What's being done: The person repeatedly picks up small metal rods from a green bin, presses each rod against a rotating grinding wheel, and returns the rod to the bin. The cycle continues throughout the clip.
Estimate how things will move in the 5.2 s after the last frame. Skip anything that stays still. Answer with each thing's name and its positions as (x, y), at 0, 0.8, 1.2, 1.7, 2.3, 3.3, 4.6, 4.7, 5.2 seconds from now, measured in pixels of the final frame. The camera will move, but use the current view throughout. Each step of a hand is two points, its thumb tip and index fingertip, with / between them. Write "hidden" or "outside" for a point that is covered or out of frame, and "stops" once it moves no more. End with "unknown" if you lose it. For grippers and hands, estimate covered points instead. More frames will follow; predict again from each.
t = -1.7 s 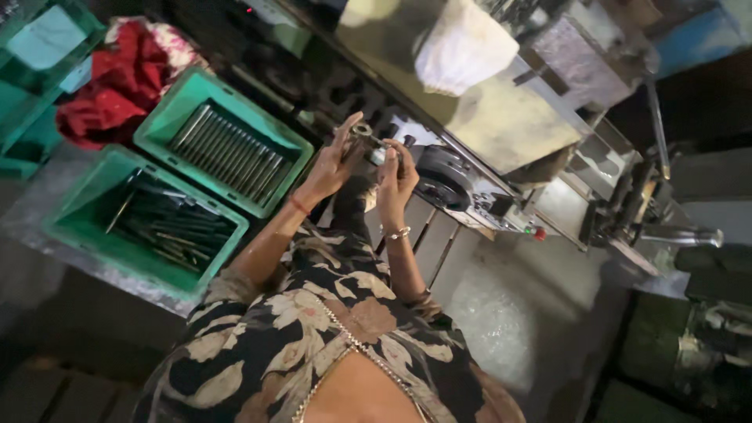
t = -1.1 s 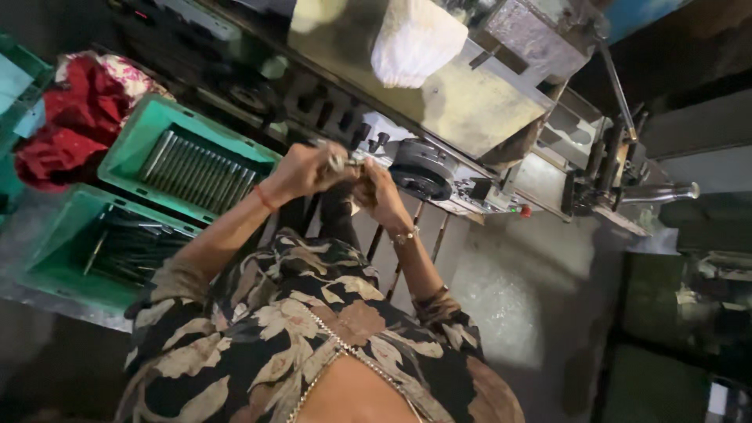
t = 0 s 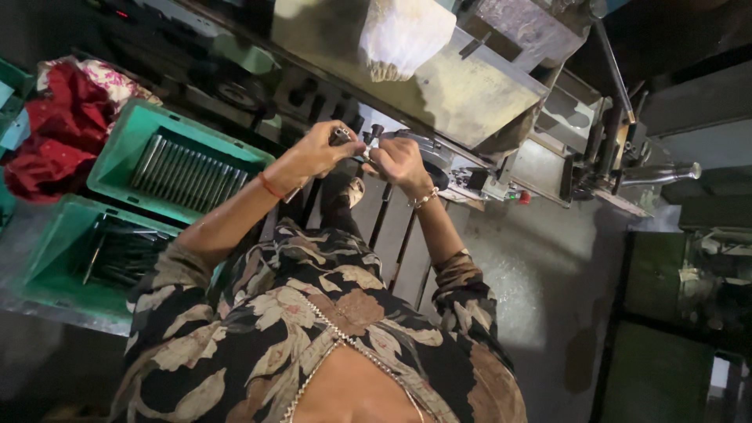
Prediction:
steel rod: (308, 179) (360, 150) (406, 114) (411, 11) outside outside outside stops
steel rod: hidden hidden hidden outside outside outside outside outside (230, 140)
metal ring clamp with T-screw: (348, 140) (366, 148) (410, 115) hidden hidden outside outside stops
metal ring clamp with T-screw: hidden hidden hidden outside outside outside outside outside (263, 115)
long metal tailstock lever: (615, 71) (615, 71) (615, 71) (573, 103) (573, 117) (585, 107) (606, 80) stops
left hand: (361, 146)/(356, 147) (382, 164)/(370, 150) (426, 137)/(415, 123) outside outside outside outside outside (270, 125)/(251, 115)
right hand: (359, 165)/(375, 155) (379, 176)/(398, 162) (410, 154)/(432, 140) (593, 123)/(591, 139) (589, 156)/(587, 172) (607, 154)/(595, 168) (487, 228)/(473, 231) (487, 225)/(473, 226) (403, 139)/(394, 139)

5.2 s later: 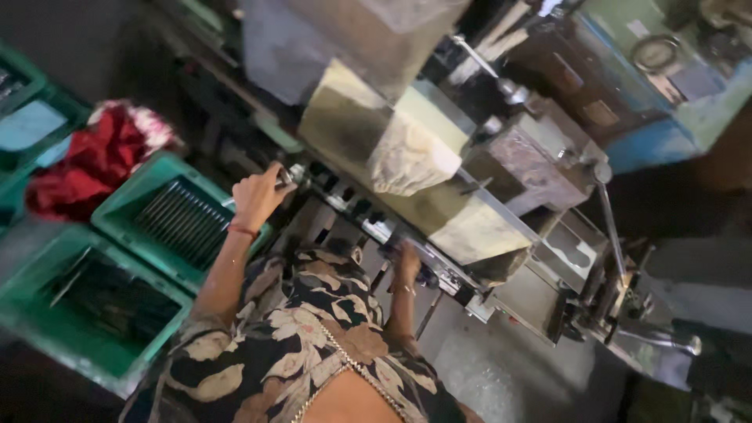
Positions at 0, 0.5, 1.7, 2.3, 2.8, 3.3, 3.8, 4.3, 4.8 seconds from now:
steel rod: (253, 192) (223, 186) (194, 227) (194, 216) (227, 234) (215, 250) hidden hidden hidden
steel rod: hidden hidden hidden hidden hidden hidden hidden (162, 281) (291, 256)
metal ring clamp with T-screw: (289, 176) (232, 180) (222, 226) (195, 212) (213, 194) (297, 217) (323, 252) (302, 259) (300, 249)
left hand: (293, 186)/(278, 174) (242, 161)/(238, 187) (250, 218)/(215, 228) (210, 189)/(211, 211) (221, 194)/(242, 203) (231, 237)/(233, 223) (155, 326)/(151, 303) (169, 265)/(166, 264) (294, 255)/(301, 231)
right hand: (410, 228)/(402, 225) (272, 164)/(267, 182) (246, 205)/(235, 211) (218, 197)/(212, 200) (224, 191)/(226, 185) (324, 224)/(326, 222) (348, 259)/(347, 256) (327, 267)/(326, 261) (327, 262)/(324, 255)

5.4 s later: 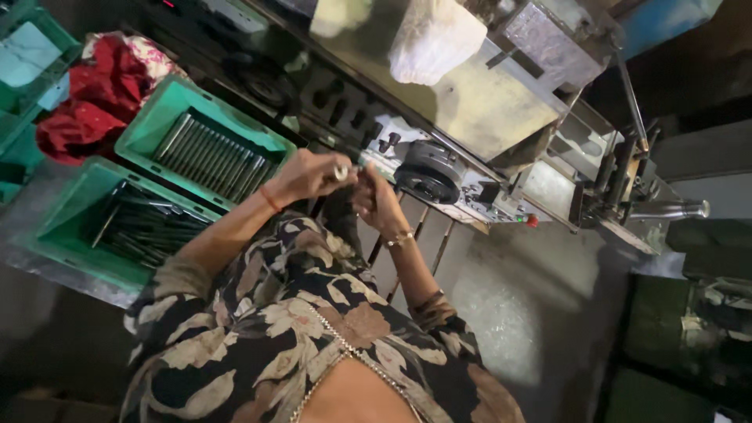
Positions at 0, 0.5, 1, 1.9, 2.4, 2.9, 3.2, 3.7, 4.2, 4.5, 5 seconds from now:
steel rod: (333, 176) (327, 181) (349, 168) (339, 184) (312, 193) (299, 118) (420, 29) outside outside outside outside
metal ring clamp with T-screw: (347, 172) (353, 152) (365, 161) (364, 160) (331, 152) (295, 76) (440, 9) outside outside outside outside
left hand: (352, 183)/(346, 167) (363, 158)/(357, 155) (380, 167)/(370, 161) (374, 162)/(371, 161) (338, 146)/(330, 152) (312, 72)/(305, 67) (456, 17)/(455, 11) outside outside outside outside
right hand: (372, 160)/(365, 181) (365, 167)/(372, 161) (384, 179)/(387, 174) (377, 188)/(388, 207) (363, 178)/(383, 192) (467, 134)/(480, 148) (602, 96)/(605, 106) (654, 104)/(663, 104) (652, 118)/(640, 142) (650, 123)/(633, 148) (661, 117)/(646, 141)

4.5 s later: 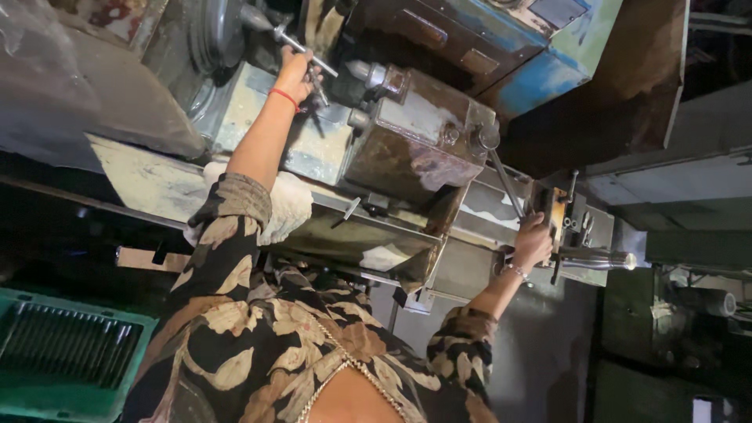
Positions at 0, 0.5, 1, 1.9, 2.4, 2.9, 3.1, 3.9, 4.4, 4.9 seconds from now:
steel rod: (309, 55) (330, 52) (306, 54) (302, 65) (250, 129) (69, 304) (41, 327) outside (68, 381) hidden
steel rod: (317, 85) (338, 52) (313, 53) (313, 46) (313, 46) (313, 46) (313, 46) hidden hidden hidden
metal ring clamp with T-screw: (281, 33) (302, 20) (274, 37) (273, 36) (252, 116) (100, 272) (57, 317) outside outside (179, 333)
metal ring clamp with T-screw: (313, 71) (316, 22) (285, 34) (279, 28) (279, 28) (279, 28) (279, 28) hidden hidden hidden
left hand: (320, 36)/(309, 30) (342, 27)/(321, 5) (315, 29)/(285, 16) (301, 6)/(279, 5) (274, 131)/(268, 142) (121, 266)/(90, 268) (66, 297)/(67, 315) outside (80, 360)/(78, 357) outside
right hand: (543, 206)/(534, 227) (553, 199)/(546, 218) (553, 199)/(546, 215) (544, 253)/(520, 258) (393, 317)/(388, 320) (266, 276)/(261, 280) (103, 314)/(103, 320) outside (23, 371)/(27, 353) (201, 336)/(200, 330)

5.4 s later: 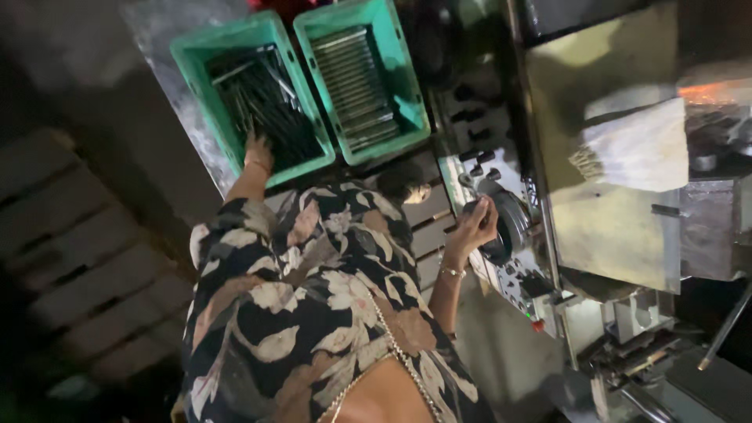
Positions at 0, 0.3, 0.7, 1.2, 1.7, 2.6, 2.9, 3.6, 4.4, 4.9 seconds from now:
steel rod: hidden hidden (389, 125) (444, 164) (458, 191) (483, 203) (480, 202) (478, 227) (411, 206) (430, 202)
metal ring clamp with T-screw: (469, 187) (465, 179) (448, 152) (465, 165) (469, 193) (489, 204) (496, 205) (486, 231) (433, 212) (475, 198)
left hand: (273, 159)/(274, 150) (293, 137)/(293, 135) (403, 123)/(408, 117) (462, 174)/(465, 153) (469, 207)/(473, 190) (501, 224)/(497, 212) (505, 222)/(499, 215) (503, 246)/(499, 235) (438, 198)/(432, 204) (475, 192)/(468, 191)
right hand: (484, 201)/(481, 194) (480, 196)/(478, 189) (465, 172)/(463, 164) (479, 190)/(478, 182) (490, 197)/(473, 206) (488, 231)/(489, 220) (477, 241)/(471, 246) (495, 259)/(480, 262) (432, 239)/(444, 231) (481, 229)/(490, 222)

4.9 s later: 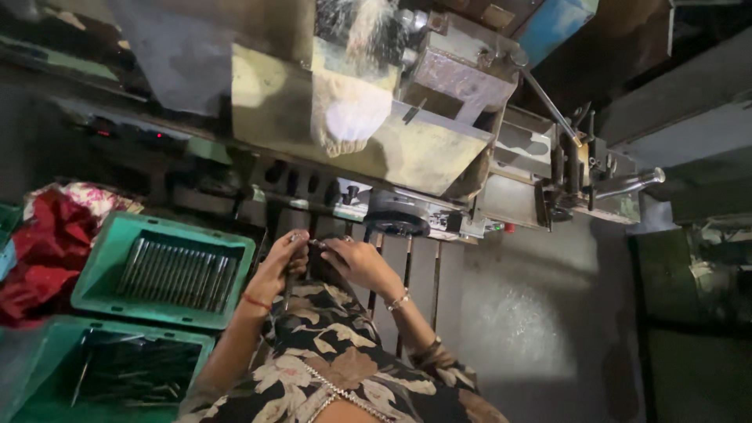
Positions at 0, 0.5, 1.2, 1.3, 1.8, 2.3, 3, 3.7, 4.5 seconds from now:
steel rod: hidden hidden hidden hidden hidden outside outside (365, 5) (368, 2)
steel rod: (290, 277) (345, 143) (384, 34) (381, 37) (381, 38) (384, 27) outside (375, 3) outside
metal ring clamp with T-screw: (304, 241) (354, 126) hidden hidden hidden (377, 15) outside outside outside
left hand: (308, 234)/(305, 239) (366, 127)/(366, 130) outside outside outside outside outside outside outside
right hand: (325, 258)/(326, 244) (426, 149)/(422, 147) (572, 104)/(571, 125) (575, 105)/(573, 122) (578, 112)/(574, 127) (573, 122)/(569, 138) (585, 108)/(580, 123) (585, 107)/(581, 124) (578, 110)/(573, 128)

